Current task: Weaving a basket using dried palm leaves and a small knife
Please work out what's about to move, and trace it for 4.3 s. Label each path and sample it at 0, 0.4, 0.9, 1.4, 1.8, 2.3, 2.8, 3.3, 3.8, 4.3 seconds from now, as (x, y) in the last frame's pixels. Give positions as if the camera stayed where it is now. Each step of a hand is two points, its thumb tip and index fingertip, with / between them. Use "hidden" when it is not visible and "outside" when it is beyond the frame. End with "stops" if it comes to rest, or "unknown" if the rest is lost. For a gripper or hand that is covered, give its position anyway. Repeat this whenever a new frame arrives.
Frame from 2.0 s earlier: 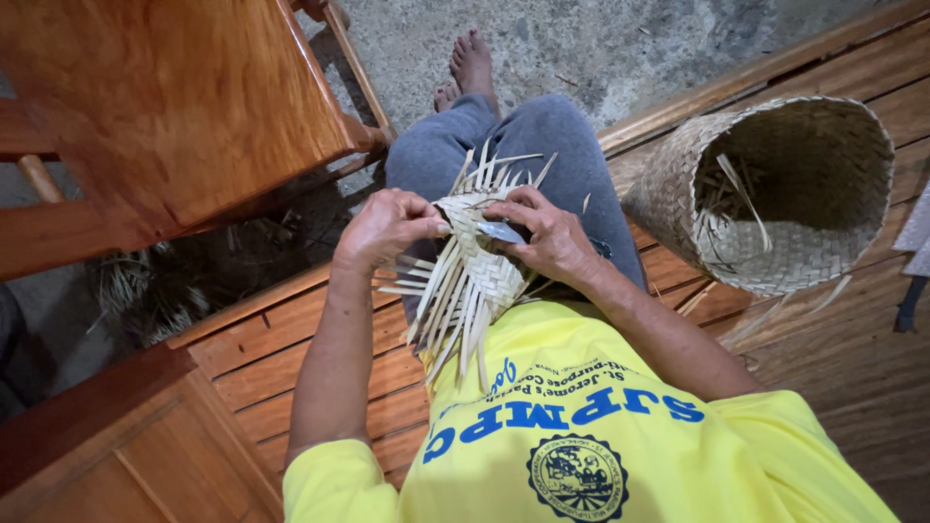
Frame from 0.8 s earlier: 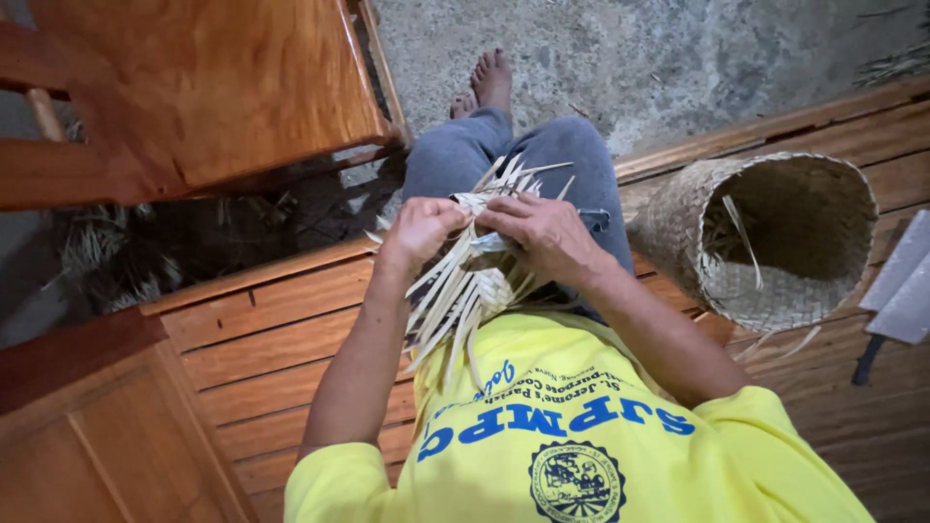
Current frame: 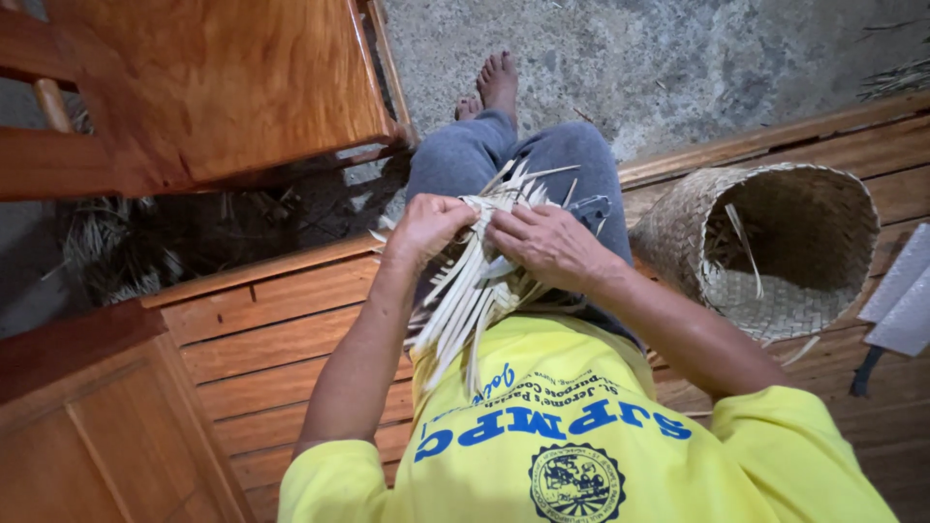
small unfinished palm-leaf basket: (480, 259) (498, 248) (490, 253) (490, 259) (488, 250) (495, 249) (502, 243) (507, 251) stops
small knife: (507, 264) (546, 310) (520, 264) (521, 254) (514, 260) (530, 256) (542, 250) (526, 254) stops
left hand: (471, 217)/(469, 226) (460, 213)/(463, 229) (476, 211)/(476, 236) (485, 250)/(482, 243) (481, 237)/(459, 203) (486, 244)/(482, 218) (494, 246)/(496, 225) (496, 236)/(492, 222) (497, 240)/(490, 222) (501, 245)/(492, 225)
right hand: (497, 245)/(495, 236) (540, 297)/(539, 284) (528, 279)/(531, 253) (510, 274)/(518, 257) (509, 270)/(509, 245) (513, 266)/(519, 258) (516, 262)/(521, 247) (526, 262)/(529, 247) (531, 269)/(527, 257) (522, 269)/(524, 252)

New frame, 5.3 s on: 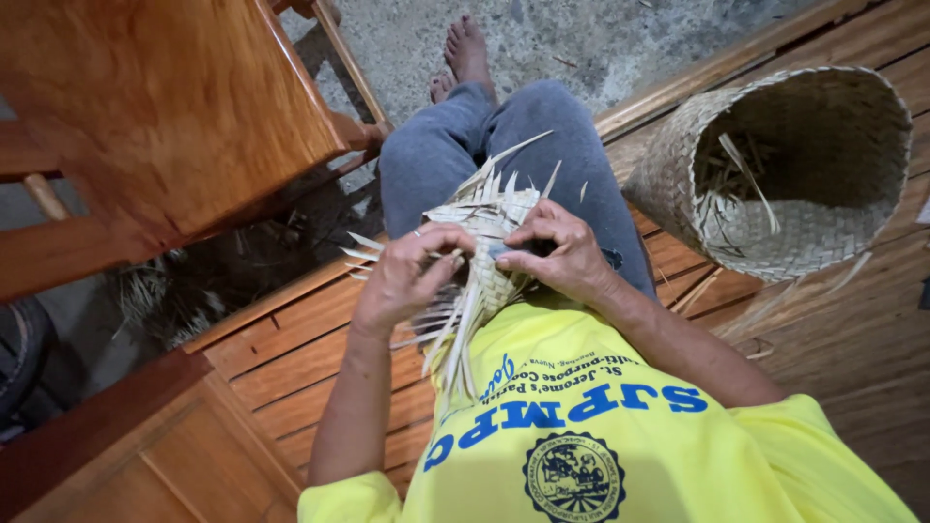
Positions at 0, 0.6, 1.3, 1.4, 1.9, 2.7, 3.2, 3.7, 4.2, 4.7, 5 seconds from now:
small unfinished palm-leaf basket: (482, 247) (485, 242) (479, 247) (479, 247) (482, 246) (482, 245) (474, 244) (460, 242) (485, 238) (473, 238) (475, 237)
small knife: (501, 251) (497, 250) (501, 251) (502, 251) (503, 252) (515, 247) (515, 263) (492, 265) (544, 298) (517, 269) (516, 270)
left hand: (456, 264)/(471, 250) (464, 242)/(461, 249) (453, 246)/(439, 250) (451, 245)/(439, 250) (458, 244)/(448, 248) (475, 237)/(465, 232) (462, 229)/(446, 201) (473, 250)/(447, 196) (458, 243)/(430, 211) (435, 245)/(435, 213) (440, 251)/(448, 246)
right hand: (499, 262)/(506, 242) (498, 264)/(503, 242) (498, 262)/(505, 240) (498, 262)/(505, 240) (500, 263)/(505, 241) (500, 268)/(502, 232) (490, 258)/(484, 239) (484, 248)/(469, 246) (536, 302)/(525, 275) (499, 275)/(493, 253) (500, 277)/(491, 256)

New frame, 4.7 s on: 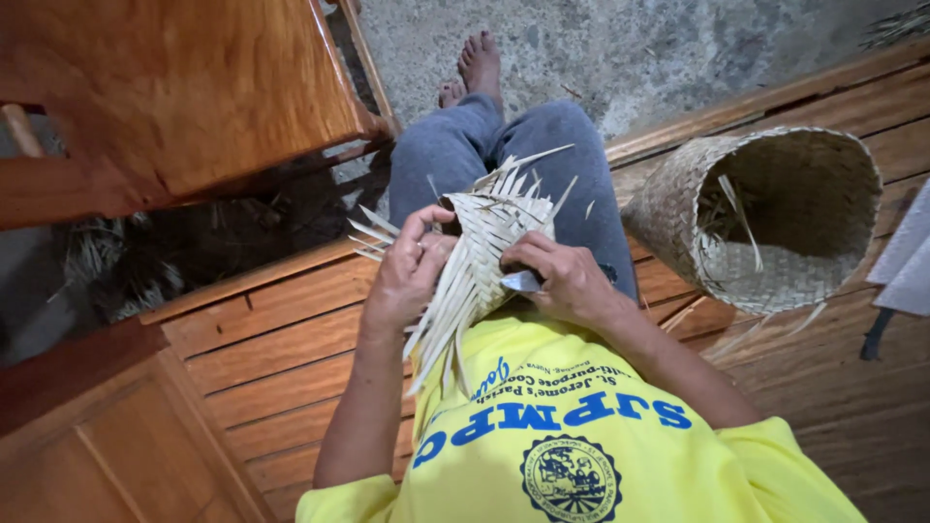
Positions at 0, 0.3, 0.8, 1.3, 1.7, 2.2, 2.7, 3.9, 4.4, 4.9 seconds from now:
small knife: (525, 282) (523, 282) (522, 280) (524, 279) (524, 280) (521, 279) (502, 272) (536, 304) (557, 281) (553, 319)
left hand: (449, 247)/(453, 216) (453, 254)/(462, 250) (458, 260)/(452, 268) (437, 257)/(430, 265) (442, 254)/(436, 261) (465, 240)/(457, 241) (469, 234)/(465, 252) (459, 232)/(459, 244) (463, 236)/(465, 253) (473, 253)/(445, 224)
right hand: (507, 286)/(504, 263) (506, 288)/(501, 266) (505, 288)/(505, 268) (507, 285)/(507, 268) (510, 285)/(507, 268) (504, 283)/(507, 269) (500, 254)/(496, 255) (532, 276)/(521, 271) (551, 260)/(543, 252) (550, 303)/(544, 293)

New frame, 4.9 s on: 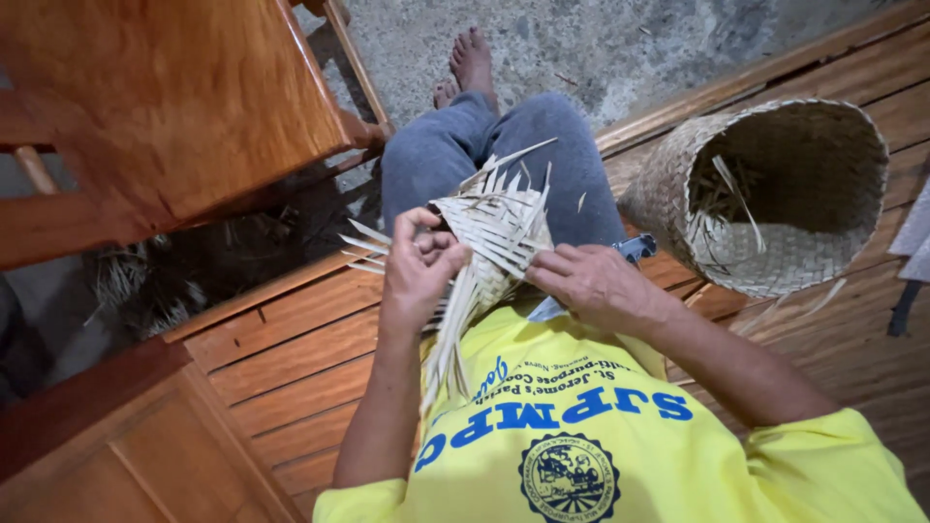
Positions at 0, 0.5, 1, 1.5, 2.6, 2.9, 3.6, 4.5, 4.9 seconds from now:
small knife: (549, 308) (531, 284) (507, 268) (503, 264) (517, 263) (515, 261) (512, 260) (507, 262) (518, 261)
left hand: (464, 247)/(436, 220) (476, 266)/(475, 235) (464, 244)/(457, 235) (467, 248)/(457, 238) (473, 260)/(473, 264) (475, 250)/(466, 253) (477, 254)/(466, 254) (480, 253)/(471, 252) (470, 252)/(463, 241)
right hand: (545, 292)/(538, 283) (532, 262)/(521, 259) (508, 277)/(513, 255) (504, 270)/(504, 257) (497, 271)/(513, 259) (499, 268)/(513, 256) (496, 269)/(511, 255) (502, 273)/(505, 252) (502, 282)/(504, 249)

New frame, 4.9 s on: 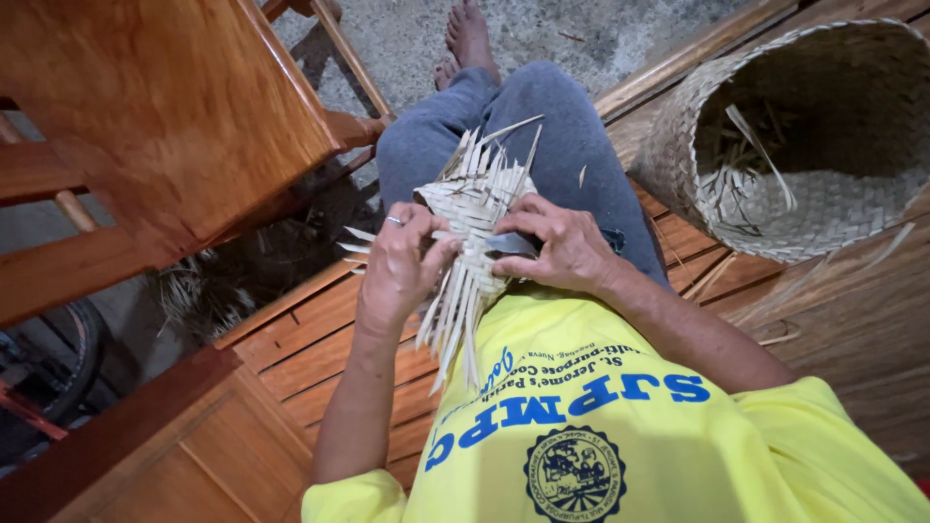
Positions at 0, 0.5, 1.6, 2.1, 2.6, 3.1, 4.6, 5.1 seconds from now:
small knife: (510, 244) (511, 240) (521, 289) (532, 276) (528, 271) (528, 266) stops
left hand: (456, 244)/(447, 234) (451, 240)/(448, 232) (461, 243)/(440, 197) (430, 267)/(442, 237) (434, 264)/(437, 256) (440, 265)/(434, 268) (435, 265)/(430, 271) (431, 243)/(432, 249)
right hand: (495, 268)/(494, 234) (499, 259)/(502, 237) (507, 290)/(511, 261) (541, 267)/(516, 261) (538, 263)/(521, 261) (540, 262)/(525, 257) (535, 258)/(528, 256) (534, 256)/(526, 255)

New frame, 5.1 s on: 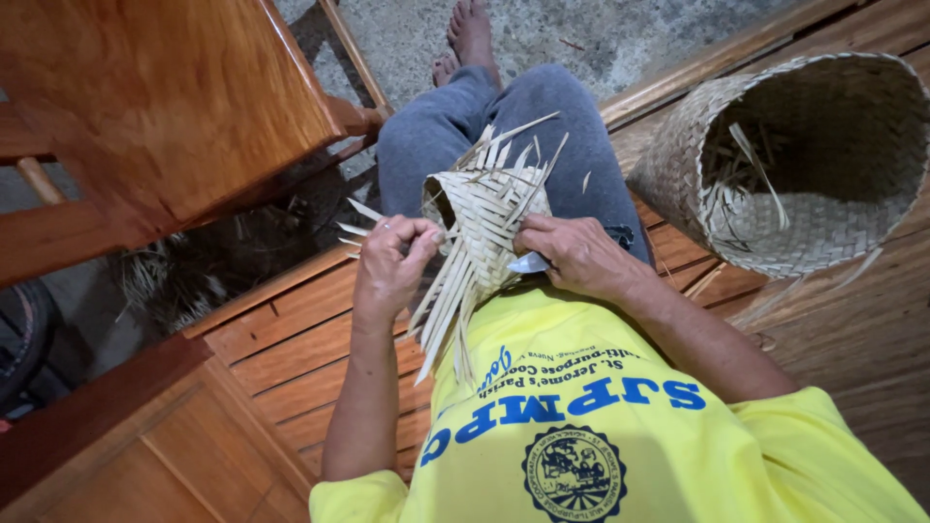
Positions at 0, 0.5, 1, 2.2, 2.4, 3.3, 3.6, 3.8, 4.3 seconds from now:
small knife: (532, 263) (529, 263) (527, 270) (565, 293) (571, 308) (493, 253) stops
left hand: (437, 235)/(437, 241) (451, 230)/(446, 235) (461, 223)/(450, 235) (443, 211)/(440, 234) (448, 207)/(452, 231) (453, 230)/(446, 210) (458, 231)/(449, 211) (466, 235)/(450, 210) (465, 235)/(450, 212)
right hand: (537, 258)/(530, 256) (536, 256)/(527, 257) (529, 271)/(527, 262) (557, 277)/(546, 272) (561, 292)/(556, 284) (501, 257)/(504, 238) stops

